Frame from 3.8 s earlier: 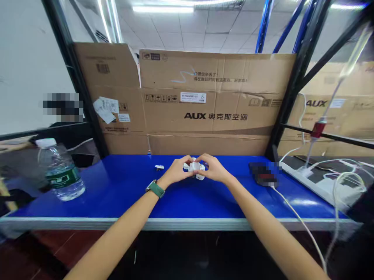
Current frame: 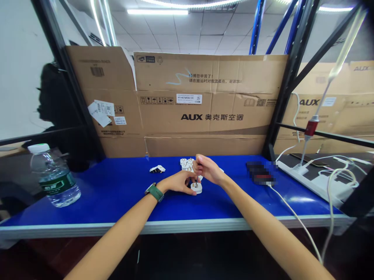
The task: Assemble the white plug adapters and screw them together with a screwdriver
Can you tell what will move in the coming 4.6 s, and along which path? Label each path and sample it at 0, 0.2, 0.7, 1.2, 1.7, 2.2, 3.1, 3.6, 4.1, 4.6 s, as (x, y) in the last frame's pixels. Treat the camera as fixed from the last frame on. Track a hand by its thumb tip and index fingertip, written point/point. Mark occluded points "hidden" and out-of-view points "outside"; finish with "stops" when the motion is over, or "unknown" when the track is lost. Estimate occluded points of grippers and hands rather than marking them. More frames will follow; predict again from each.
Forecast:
small red-handled screwdriver: (197, 171) (196, 170) (196, 169) (195, 168) (197, 167) (197, 169) (203, 157) (210, 155) hidden hidden
white plug adapter: (196, 188) (197, 188) (197, 189) (197, 188) (196, 187) (197, 188) (196, 187) (196, 188) (197, 187) (194, 174)
left hand: (197, 197)/(201, 184) (196, 196)/(200, 184) (196, 196)/(200, 184) (196, 197)/(201, 184) (196, 197)/(201, 184) (196, 197)/(201, 184) (197, 187)/(199, 178) (189, 178)/(188, 177) (197, 196)/(199, 183) (194, 181)/(196, 172)
right hand: (198, 158)/(202, 165) (197, 160)/(193, 165) (198, 160)/(193, 163) (195, 165)/(189, 160) (197, 163)/(190, 158) (197, 165)/(192, 161) (206, 154)/(204, 149) (208, 151)/(206, 145) (206, 156)/(205, 161) (198, 181)/(200, 179)

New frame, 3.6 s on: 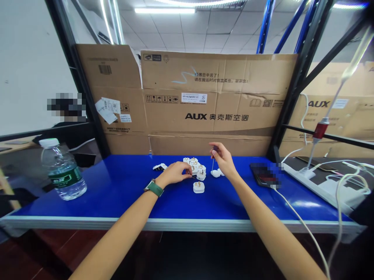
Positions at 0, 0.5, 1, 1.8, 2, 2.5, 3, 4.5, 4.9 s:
small red-handled screwdriver: (214, 155) hidden hidden hidden hidden hidden hidden (202, 172) (202, 169)
white plug adapter: (199, 187) (199, 186) (197, 173) (194, 166) (195, 166) (176, 169) hidden hidden hidden
white plug cover: hidden hidden hidden (197, 167) (198, 165) (210, 169) hidden hidden hidden
white plug adapter: hidden hidden hidden hidden hidden (193, 171) (193, 171) (201, 186) (202, 187)
left hand: (192, 177)/(191, 176) (199, 196)/(202, 183) (197, 180)/(199, 171) (197, 173)/(195, 164) (194, 173)/(195, 163) (177, 172)/(178, 170) (189, 169)/(190, 165) (202, 194)/(205, 185) (202, 194)/(204, 185)
right hand: (212, 151)/(210, 145) (210, 156)/(208, 160) (201, 180)/(203, 179) (197, 173)/(197, 165) (199, 170)/(196, 161) (208, 175)/(208, 169) (208, 174)/(208, 168) (203, 157)/(206, 165) (203, 162)/(196, 162)

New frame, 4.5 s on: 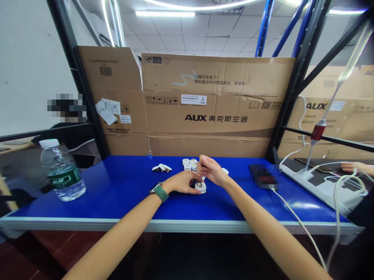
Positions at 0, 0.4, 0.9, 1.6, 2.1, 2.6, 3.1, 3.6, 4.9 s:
right hand: (202, 158)/(205, 166) (202, 163)/(196, 163) (204, 163)/(200, 165) (203, 162)/(197, 159) (201, 163)/(197, 160) (200, 165)/(197, 160) (202, 163)/(199, 159) stops

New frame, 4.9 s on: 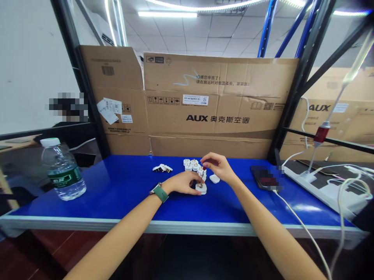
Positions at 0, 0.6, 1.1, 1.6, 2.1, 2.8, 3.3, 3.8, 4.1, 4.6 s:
right hand: (203, 164)/(202, 162) (202, 165)/(201, 163) (202, 166)/(201, 163) (201, 167)/(199, 160) (203, 165)/(199, 159) (206, 160)/(204, 157) (202, 166)/(201, 164) (204, 161)/(203, 160) (205, 164)/(201, 166) (203, 187)/(200, 187)

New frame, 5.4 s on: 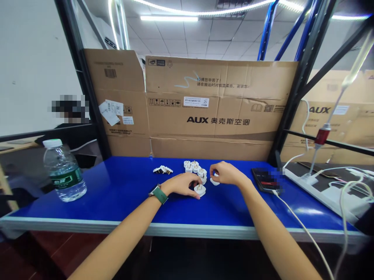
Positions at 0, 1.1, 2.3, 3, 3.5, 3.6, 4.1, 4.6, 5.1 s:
white plug adapter: (200, 190) (199, 191) (197, 169) (177, 173) hidden hidden hidden hidden hidden
white plug cover: hidden hidden (201, 166) (212, 184) hidden hidden hidden (215, 184) (215, 184)
white plug adapter: hidden hidden hidden (201, 180) (201, 180) (201, 179) (201, 192) stops
left hand: (200, 201)/(202, 188) (200, 195)/(196, 185) (199, 176)/(195, 167) (180, 176)/(179, 171) (181, 171)/(184, 168) (183, 170)/(187, 168) (198, 193)/(200, 183) (201, 199)/(203, 190) (201, 200)/(204, 191)
right hand: (214, 177)/(211, 176) (201, 168)/(202, 170) (202, 172)/(201, 160) (209, 189)/(208, 182) (202, 177)/(201, 174) (204, 177)/(202, 176) (202, 188)/(198, 184) (204, 164)/(200, 164) (202, 169)/(197, 167)

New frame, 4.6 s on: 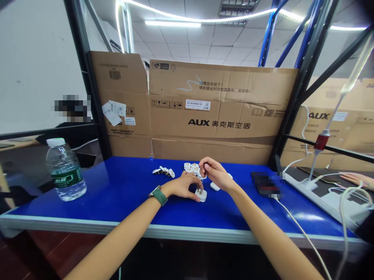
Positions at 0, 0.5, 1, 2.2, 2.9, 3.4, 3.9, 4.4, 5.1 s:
small red-handled screwdriver: (205, 172) (203, 177) (204, 176) (204, 175) (204, 172) (209, 164) (215, 163) hidden hidden
left hand: (202, 202)/(203, 192) (201, 202)/(205, 193) (202, 203)/(204, 195) (202, 203)/(204, 194) (202, 203)/(204, 194) (203, 196)/(204, 187) (197, 181)/(196, 183) (204, 204)/(208, 192) (198, 203)/(199, 188)
right hand: (206, 166)/(201, 166) (203, 171)/(198, 169) (204, 170)/(201, 170) (204, 169)/(197, 166) (202, 173)/(198, 164) (209, 162)/(208, 156) (215, 156)/(213, 151) (213, 170)/(207, 169) (211, 177)/(207, 178)

